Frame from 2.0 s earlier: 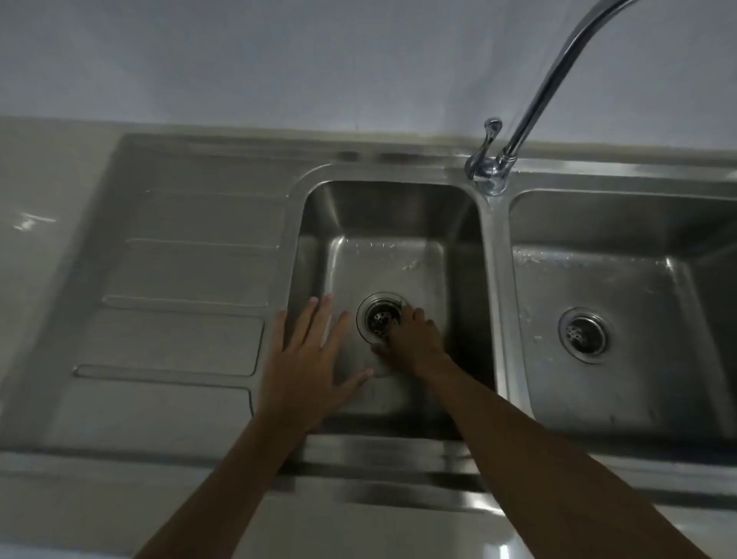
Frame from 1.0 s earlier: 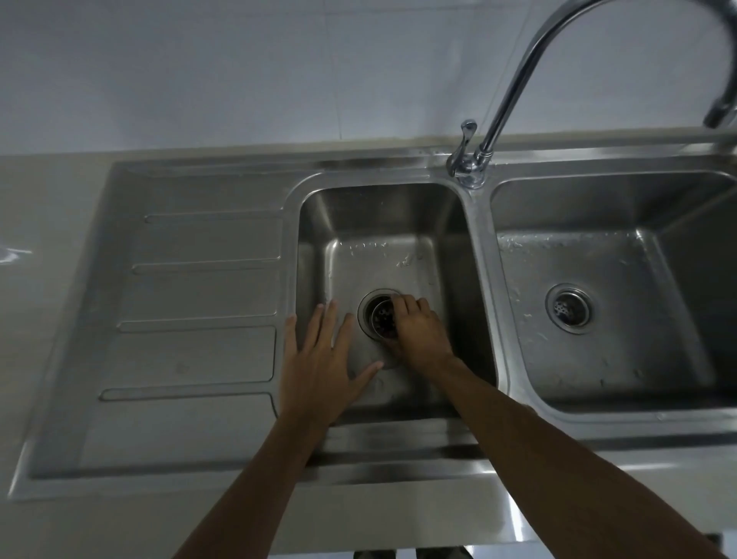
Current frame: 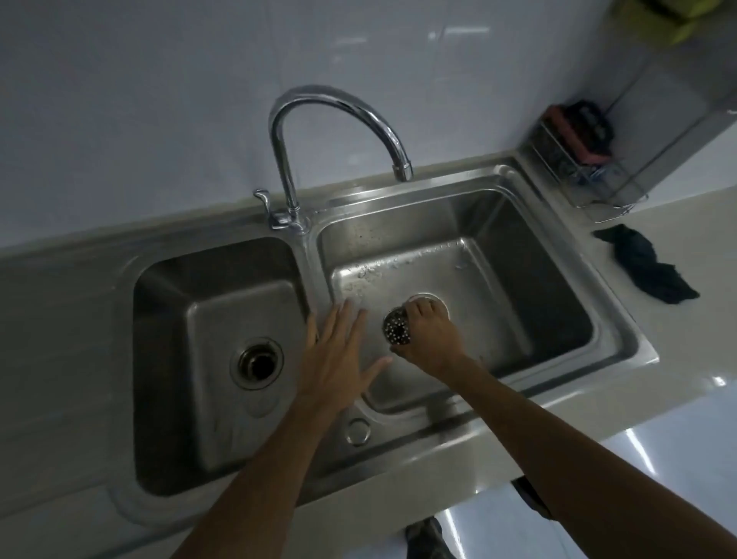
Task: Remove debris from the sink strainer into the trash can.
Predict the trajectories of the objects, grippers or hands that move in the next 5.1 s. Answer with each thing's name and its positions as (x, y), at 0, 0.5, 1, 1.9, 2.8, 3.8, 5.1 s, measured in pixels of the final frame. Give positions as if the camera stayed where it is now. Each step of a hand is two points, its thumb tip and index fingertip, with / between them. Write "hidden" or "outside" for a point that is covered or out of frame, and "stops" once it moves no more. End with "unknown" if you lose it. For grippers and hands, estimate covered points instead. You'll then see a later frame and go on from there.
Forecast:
perforated metal sink strainer: (398, 327) (393, 348) stops
perforated metal sink strainer: (424, 314) (424, 314) (424, 314) (423, 315) (440, 340) (434, 349) hidden
left hand: (392, 354)/(361, 307) (393, 349)/(364, 313) (395, 351)/(369, 312) (389, 346)/(370, 311) (392, 348)/(374, 312) (391, 348)/(374, 314) (610, 272)/(571, 224)
right hand: (389, 351)/(407, 307) (390, 363)/(399, 331) (406, 333)/(420, 310) (427, 328)/(430, 322) (441, 357)/(445, 321) (436, 359)/(438, 325) (615, 208)/(612, 196)

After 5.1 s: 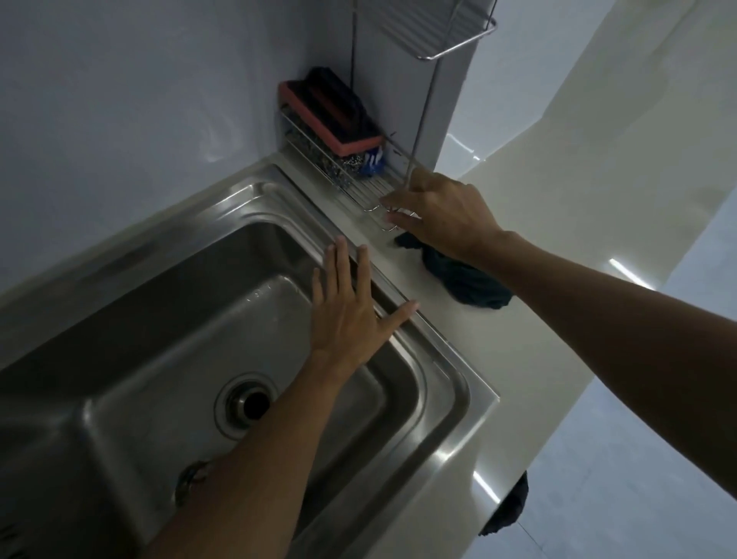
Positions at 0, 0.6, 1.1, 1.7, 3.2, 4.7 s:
perforated metal sink strainer: (193, 483) (193, 483) (205, 486) (190, 449) (481, 469) (450, 463)
thin red stick: hidden hidden (203, 462) (240, 400) (501, 490) (476, 488)
left hand: (414, 300)/(357, 244) (284, 418)/(234, 343) (207, 532)/(181, 448) (197, 488)/(178, 425) (500, 495)/(490, 458) (457, 487)/(470, 448)
right hand: (389, 216)/(385, 196) (326, 260)/(331, 243) (189, 468)/(206, 448) (233, 395)/(241, 389) (511, 494)/(504, 485) (481, 492)/(475, 486)

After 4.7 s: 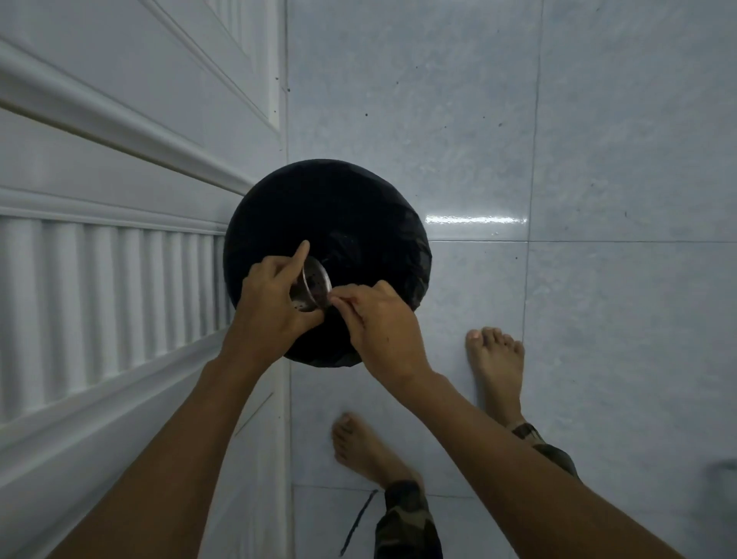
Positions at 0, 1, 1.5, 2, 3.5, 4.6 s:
perforated metal sink strainer: (309, 285) (312, 294) (306, 288) (303, 292) (308, 296) (299, 300)
thin red stick: (330, 296) (326, 292) (327, 288) (339, 281) (328, 285) (321, 287)
left hand: (323, 313)/(297, 245) (323, 316)/(297, 260) (320, 307)/(297, 261) (320, 309)/(291, 267) (324, 315)/(299, 270) (315, 316)/(292, 278)
right hand: (337, 297)/(331, 294) (335, 287)/(330, 284) (337, 284)/(331, 282) (348, 275)/(343, 273) (334, 281)/(329, 273) (336, 283)/(330, 278)

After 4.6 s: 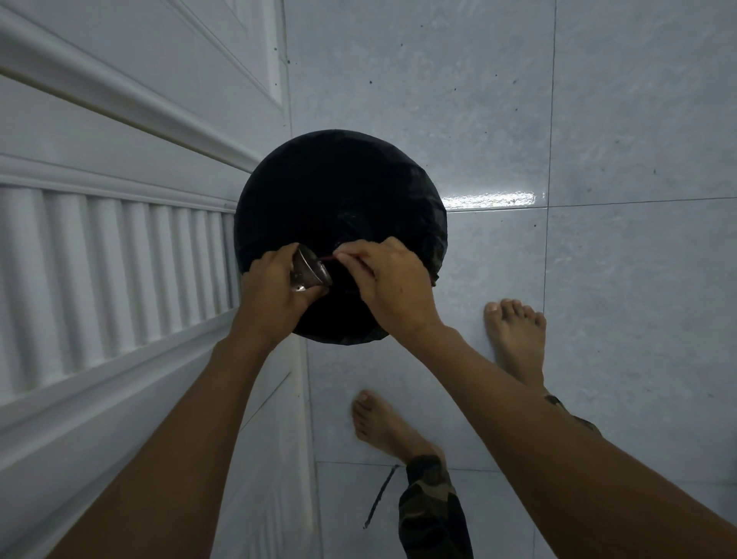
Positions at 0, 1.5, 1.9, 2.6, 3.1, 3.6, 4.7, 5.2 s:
perforated metal sink strainer: hidden outside outside outside outside hidden (325, 253) (327, 278)
thin red stick: (330, 258) hidden hidden hidden hidden hidden (392, 257) (353, 268)

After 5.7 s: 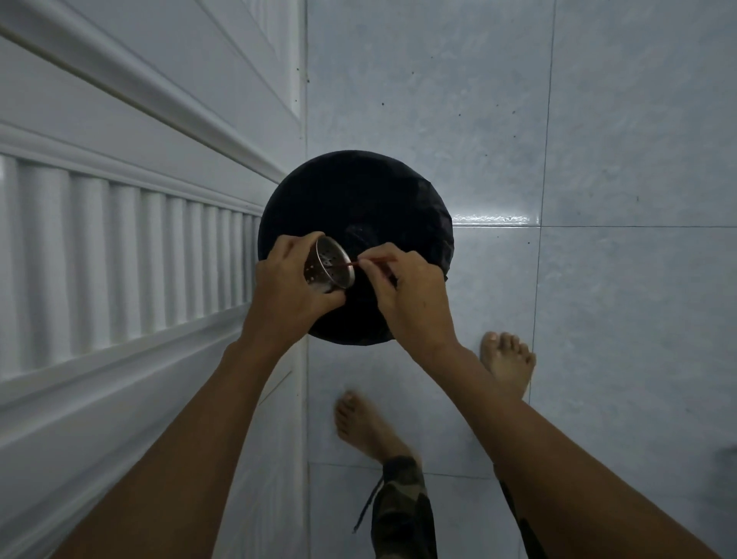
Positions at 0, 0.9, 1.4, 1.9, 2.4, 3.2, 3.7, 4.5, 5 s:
perforated metal sink strainer: (329, 264) (328, 268) (314, 270) (326, 272) (331, 280) (327, 274) (328, 275) (328, 280) (331, 280)
thin red stick: (358, 263) (369, 264) (368, 256) (351, 261) (357, 284) (359, 270) (370, 266) (366, 268) (390, 261)
left hand: (347, 294)/(318, 236) (345, 292)/(329, 248) (329, 296)/(312, 252) (337, 299)/(320, 253) (344, 302)/(333, 262) (342, 289)/(323, 260) (342, 295)/(323, 259) (343, 301)/(321, 264) (347, 302)/(323, 264)
right hand: (367, 261)/(363, 257) (364, 263)/(359, 263) (380, 251)/(375, 248) (365, 255)/(361, 251) (363, 282)/(358, 277) (369, 266)/(366, 262) (381, 262)/(378, 258) (377, 264)/(373, 260) (394, 259)/(390, 256)

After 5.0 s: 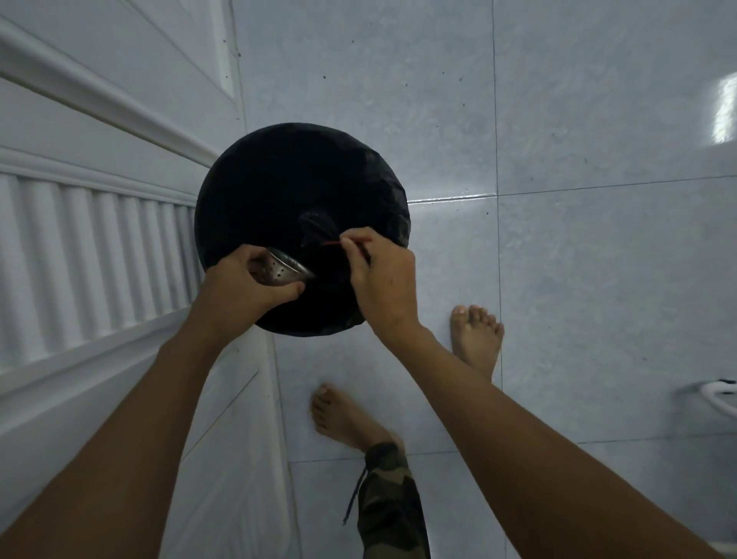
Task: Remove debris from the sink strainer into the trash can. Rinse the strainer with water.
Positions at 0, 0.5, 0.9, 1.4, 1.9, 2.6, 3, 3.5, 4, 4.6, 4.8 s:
perforated metal sink strainer: (282, 269) (274, 254) hidden hidden hidden outside outside outside stops
thin red stick: (343, 241) (336, 223) hidden hidden hidden hidden hidden hidden hidden hidden hidden
left hand: (302, 290)/(273, 253) (307, 275)/(247, 222) unknown
right hand: (347, 238)/(343, 236) (342, 218)/(339, 214) unknown

